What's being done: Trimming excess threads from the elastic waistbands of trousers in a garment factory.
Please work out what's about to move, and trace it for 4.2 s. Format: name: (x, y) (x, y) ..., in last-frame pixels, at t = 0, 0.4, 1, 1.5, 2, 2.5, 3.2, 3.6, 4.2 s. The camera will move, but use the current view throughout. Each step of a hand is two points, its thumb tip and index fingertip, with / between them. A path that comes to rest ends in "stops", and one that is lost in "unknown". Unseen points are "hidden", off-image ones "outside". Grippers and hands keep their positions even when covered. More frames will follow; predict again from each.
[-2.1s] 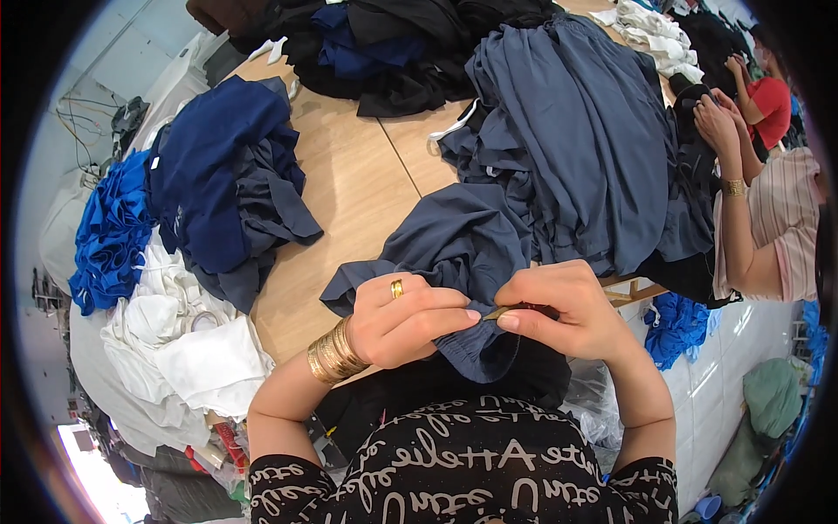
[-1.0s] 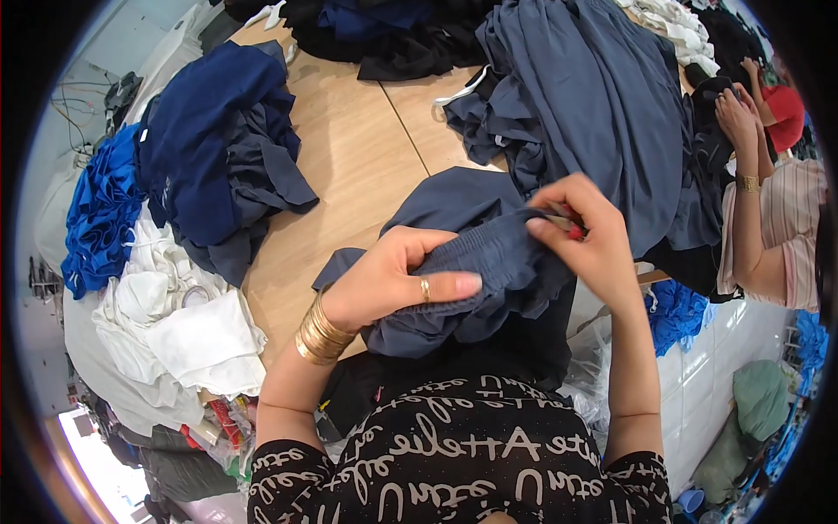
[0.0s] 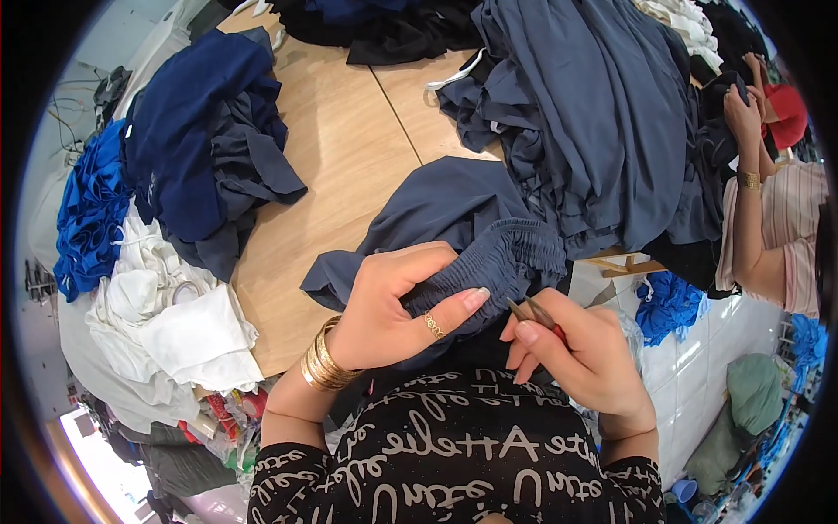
left hand: (477, 297)/(454, 286) (482, 301)/(456, 290) (483, 302)/(458, 293) (482, 299)/(476, 290) (481, 291)/(475, 280) (483, 295)/(474, 285) (483, 296)/(477, 285) (481, 299)/(472, 288) (486, 302)/(471, 289)
right hand: (516, 333)/(514, 338) (521, 333)/(514, 340) (519, 330)/(514, 336) (522, 323)/(506, 351) (518, 330)/(527, 324) (522, 323)/(533, 318) (516, 321)/(522, 325) (526, 316)/(523, 337) (515, 324)/(529, 322)

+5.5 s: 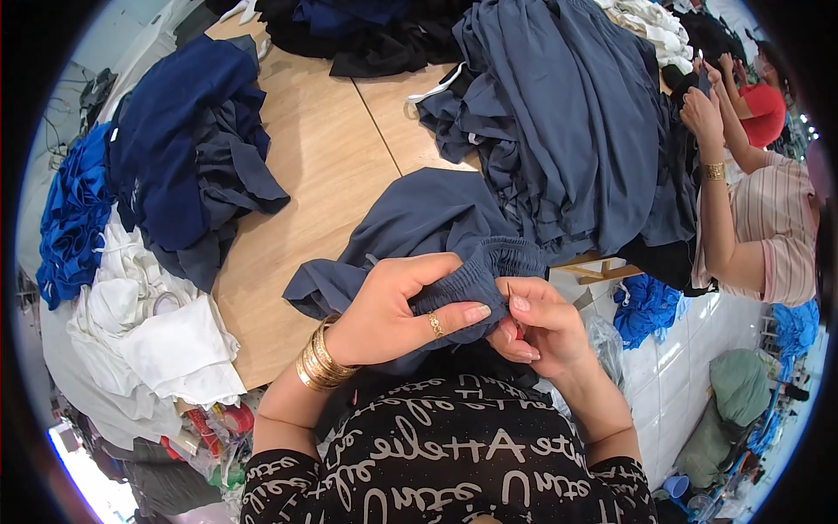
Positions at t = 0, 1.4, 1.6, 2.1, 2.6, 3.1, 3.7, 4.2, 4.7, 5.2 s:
slate gray elastic-waist trousers: (433, 240) (463, 233) (496, 239) (521, 251) (484, 298) (456, 256) (441, 243) stops
red-handled thread snips: (517, 325) (493, 307) (448, 288) (426, 270) (495, 279) (566, 288) (518, 326) (539, 346) (552, 311) (537, 307)
left hand: (479, 315)/(463, 294) (460, 287)/(446, 267) (421, 275)/(426, 255) (424, 268)/(437, 248) (415, 296)/(424, 277) (473, 289)/(464, 281) (468, 306)/(457, 298) (478, 298)/(472, 293) (479, 302)/(473, 297) (469, 298)/(466, 291)
right hand: (510, 295)/(517, 326) (480, 293)/(483, 288) (452, 287)/(463, 273) (448, 279)/(452, 258) (508, 255)/(514, 243) (537, 286)/(543, 281) (501, 332)/(503, 342) (495, 317)/(494, 303) (511, 294)/(521, 285) (488, 306)/(494, 273)

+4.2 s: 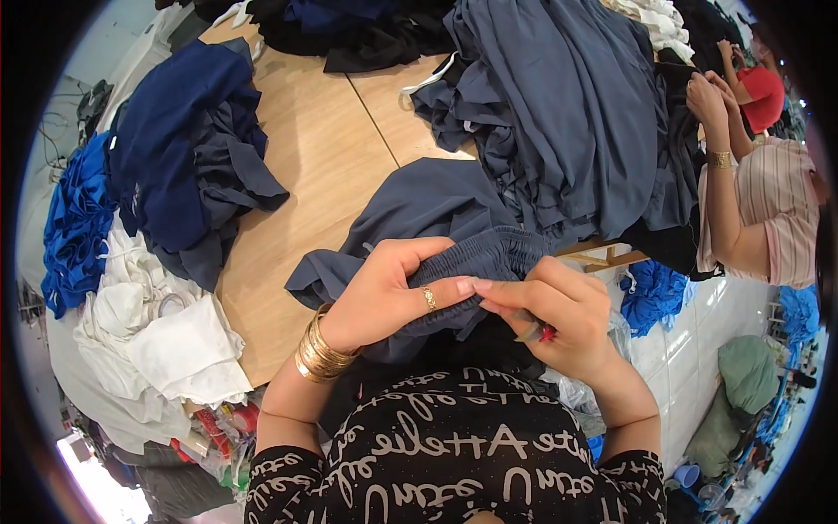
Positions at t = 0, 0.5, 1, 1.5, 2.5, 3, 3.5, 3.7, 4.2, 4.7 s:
red-handled thread snips: (540, 331) (551, 295) (537, 291) (563, 266) (522, 308) (524, 307) (523, 301) (520, 301) (517, 320) (519, 320)
left hand: (475, 284)/(470, 280) (476, 288)/(471, 283) (466, 285)/(464, 278) (457, 278)/(450, 276) unknown
right hand: (495, 303)/(491, 288) (509, 279)/(519, 269) (487, 292)/(491, 257) (529, 248)/(540, 247) (511, 313)/(511, 303) (512, 312)/(512, 301) (509, 307)/(511, 293) (508, 305)/(506, 296) (511, 296)/(495, 310) (503, 285)/(505, 313)

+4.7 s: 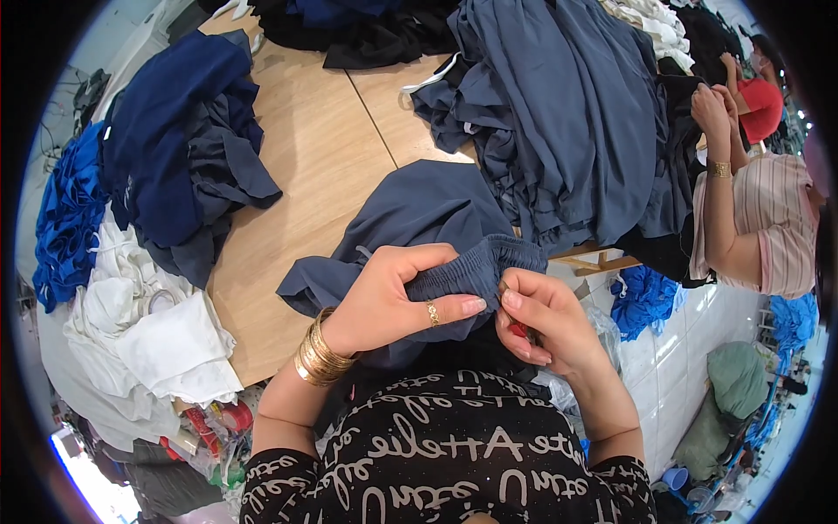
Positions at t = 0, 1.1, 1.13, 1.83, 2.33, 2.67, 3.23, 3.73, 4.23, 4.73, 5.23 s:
red-handled thread snips: (519, 325) (532, 312) (532, 312) (532, 310) (527, 303) (527, 303) (523, 311) (530, 299) (525, 324) (529, 331) (539, 308)
right hand: (504, 289)/(504, 317) (513, 315)/(524, 306) (514, 316)/(524, 306) (514, 312)/(527, 305) (505, 309)/(513, 313) (506, 310)/(514, 312) (510, 300)/(511, 319) (507, 299)/(515, 312) (509, 282)/(515, 319) (508, 297)/(517, 320) (517, 312)/(530, 303)

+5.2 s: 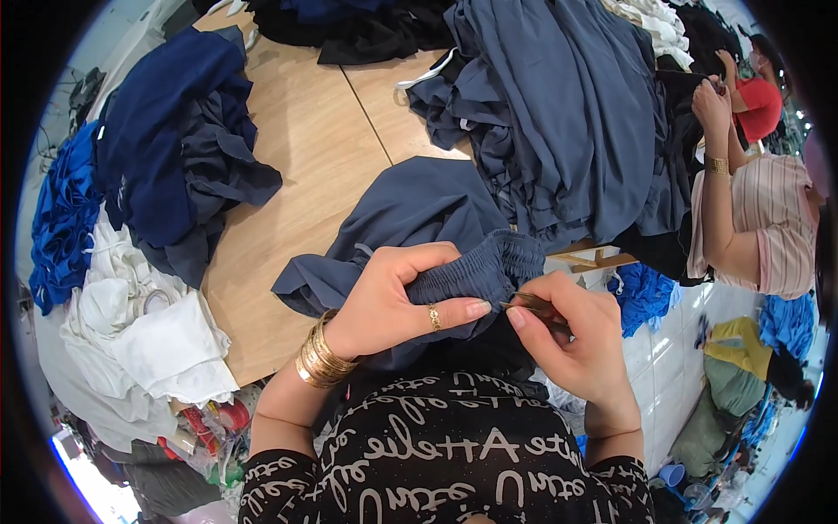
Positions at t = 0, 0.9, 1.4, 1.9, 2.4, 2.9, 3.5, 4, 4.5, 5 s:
slate gray elastic-waist trousers: (428, 232) (430, 232) (429, 232) (429, 231) (427, 234) (427, 233) (430, 236) (431, 236) (471, 250) (448, 234)
red-handled thread snips: (537, 309) (567, 318) (538, 308) (523, 320) (524, 312) (584, 307) (595, 286) (540, 338) (498, 343) (561, 267)
left hand: (483, 308)/(468, 292) (485, 305)/(473, 288) (487, 303)/(474, 286) (490, 305)/(479, 285) (498, 308)/(492, 288) (476, 296)/(474, 281) (471, 299)/(468, 284) (479, 311)/(472, 291) (447, 317)/(442, 276) (455, 279)/(448, 256)
right hand: (515, 313)/(528, 305) (509, 318)/(529, 287) (508, 309)/(527, 305) (504, 285)/(519, 310) (529, 283)/(523, 320) (529, 310)/(543, 260) (548, 272)/(553, 263) (517, 307)/(515, 297) (473, 353)/(476, 343) (529, 265)/(529, 247)

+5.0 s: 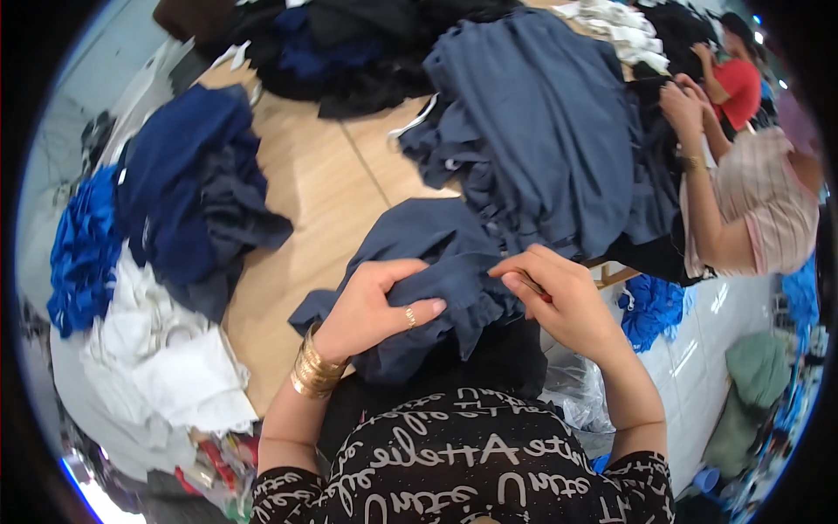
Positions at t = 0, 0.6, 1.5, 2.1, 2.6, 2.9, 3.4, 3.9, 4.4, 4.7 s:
slate gray elastic-waist trousers: (429, 269) (411, 282) (410, 285) (412, 282) (413, 278) (413, 278) (414, 275) (443, 279) (476, 270) (484, 274)
red-handled thread snips: (534, 286) (524, 293) (531, 303) (528, 319) (511, 353) (515, 338) (530, 315) (455, 336) (458, 314) (477, 298)
left hand: (439, 307)/(434, 288) (442, 340)/(443, 325) (455, 327)/(463, 319) (455, 313)/(468, 315) (456, 311)/(467, 310) (460, 312)/(467, 310) (449, 313)/(449, 310) (436, 326)/(432, 310) (439, 325)/(440, 310) (419, 324)/(428, 303)
right hand: (504, 287)/(502, 272) (482, 327)/(487, 312) (479, 318)/(482, 291) (481, 328)/(484, 319) (468, 343)/(468, 313) (483, 324)/(483, 312) (491, 313)/(490, 289) (467, 333)/(468, 316) (455, 325)/(462, 317) (451, 310)/(459, 304)

